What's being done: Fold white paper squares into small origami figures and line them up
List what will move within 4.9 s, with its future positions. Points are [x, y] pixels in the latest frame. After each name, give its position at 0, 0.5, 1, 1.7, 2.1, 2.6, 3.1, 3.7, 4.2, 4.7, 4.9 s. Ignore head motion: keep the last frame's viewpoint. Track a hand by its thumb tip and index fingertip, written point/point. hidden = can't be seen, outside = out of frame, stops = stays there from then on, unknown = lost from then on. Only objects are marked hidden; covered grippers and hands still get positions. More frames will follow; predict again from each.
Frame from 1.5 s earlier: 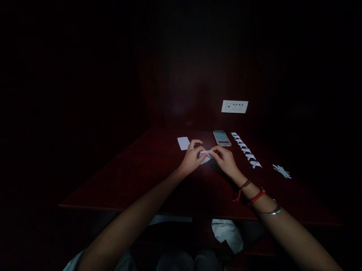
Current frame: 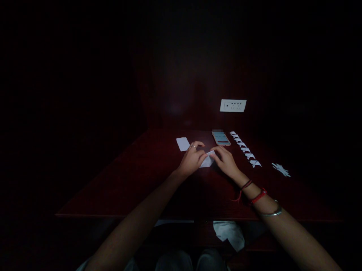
left hand: [208, 155]/[206, 158] [206, 156]/[206, 158] [206, 156]/[208, 156] [205, 154]/[205, 154] [205, 156]/[207, 153] [202, 155]/[202, 147] [203, 162]/[207, 160] [206, 167]/[203, 151] stops
right hand: [213, 155]/[210, 154] [214, 154]/[212, 157] [211, 156]/[210, 157] [215, 152]/[213, 153] [217, 155]/[213, 155] [215, 155]/[214, 151] [217, 154]/[218, 149] [214, 160]/[212, 152] stops

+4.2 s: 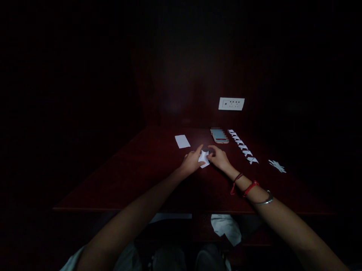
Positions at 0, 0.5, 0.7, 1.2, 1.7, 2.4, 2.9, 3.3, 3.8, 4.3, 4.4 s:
white folded origami paper: [204, 159] [204, 159] [205, 159] [205, 159] [204, 160] [204, 161] [203, 163] [204, 162] [205, 155] [205, 152] [205, 152]
left hand: [204, 164]/[203, 145] [204, 163]/[203, 146] [205, 163]/[203, 147] [201, 159]/[203, 149] [201, 159]/[203, 155] [199, 159]/[203, 156] [202, 155]/[203, 159] [201, 159]/[203, 157] [205, 155]/[205, 154] [205, 151]/[206, 151] [206, 150]/[206, 150]
right hand: [210, 157]/[207, 148] [209, 157]/[208, 148] [209, 157]/[208, 148] [210, 157]/[205, 153] [209, 159]/[206, 156] [208, 159]/[206, 157] [208, 160]/[205, 159] [207, 161]/[206, 159] [209, 155]/[207, 153] stops

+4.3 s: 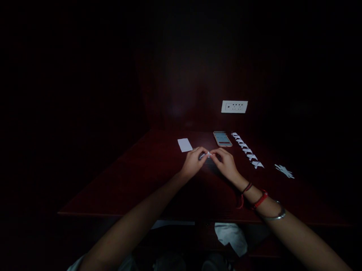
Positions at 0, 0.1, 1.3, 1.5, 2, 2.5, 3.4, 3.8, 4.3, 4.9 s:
white folded origami paper: [208, 156] [208, 156] [208, 157] [209, 158] [208, 158] [208, 156] [208, 163] stops
right hand: [213, 155]/[210, 155] [214, 155]/[210, 155] [212, 156]/[210, 155] [212, 156]/[211, 157] [213, 155]/[211, 156] [214, 153]/[212, 156] [213, 160]/[210, 158] [213, 158]/[211, 160] stops

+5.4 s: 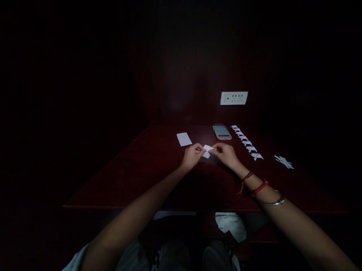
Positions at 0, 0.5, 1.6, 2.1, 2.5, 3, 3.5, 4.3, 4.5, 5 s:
white folded origami paper: [207, 151] [207, 152] [207, 155] [208, 154] [209, 158] [209, 157] [206, 158] stops
left hand: [206, 150]/[204, 152] [206, 151]/[204, 151] [207, 152]/[207, 152] [209, 155]/[207, 150] [208, 154]/[208, 149] [207, 158]/[206, 148] [208, 162]/[207, 153] [205, 159]/[207, 152] [205, 160]/[209, 155] [205, 160]/[208, 159]
right hand: [211, 151]/[212, 151] [211, 150]/[210, 151] [210, 152]/[208, 150] [210, 151]/[209, 151] [211, 151]/[209, 153] [213, 153]/[212, 151] [211, 158]/[209, 156] [211, 160]/[208, 159] [211, 160]/[208, 160] [211, 163]/[206, 163]

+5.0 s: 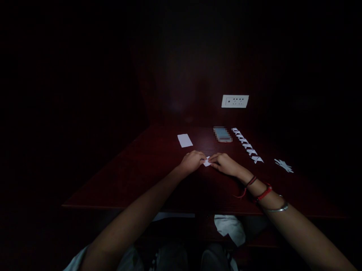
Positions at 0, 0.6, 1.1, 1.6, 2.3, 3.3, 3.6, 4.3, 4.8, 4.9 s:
left hand: [205, 161]/[208, 161] [203, 161]/[205, 159] [203, 162]/[203, 160] [203, 162]/[205, 158] [203, 164]/[211, 163] [198, 164]/[212, 163] [196, 163]/[211, 163] [195, 162]/[209, 162] [199, 163]/[210, 161] [198, 163]/[211, 161]
right hand: [211, 165]/[206, 165] [211, 166]/[206, 165] [212, 164]/[207, 164] [213, 162]/[206, 155] [215, 157]/[213, 159] [215, 158]/[212, 159] [216, 163]/[210, 164] [216, 162]/[209, 160] [216, 158]/[212, 157] [216, 157]/[212, 154]

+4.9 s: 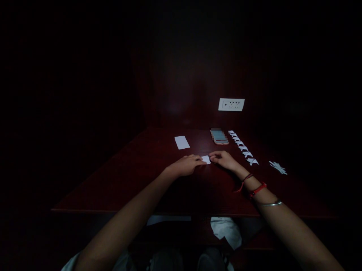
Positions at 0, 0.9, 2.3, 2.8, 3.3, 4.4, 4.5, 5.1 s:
right hand: [212, 159]/[209, 156] [212, 161]/[209, 162] [218, 163]/[212, 164] [218, 164]/[211, 164] [216, 160]/[211, 157] [210, 161]/[208, 162] stops

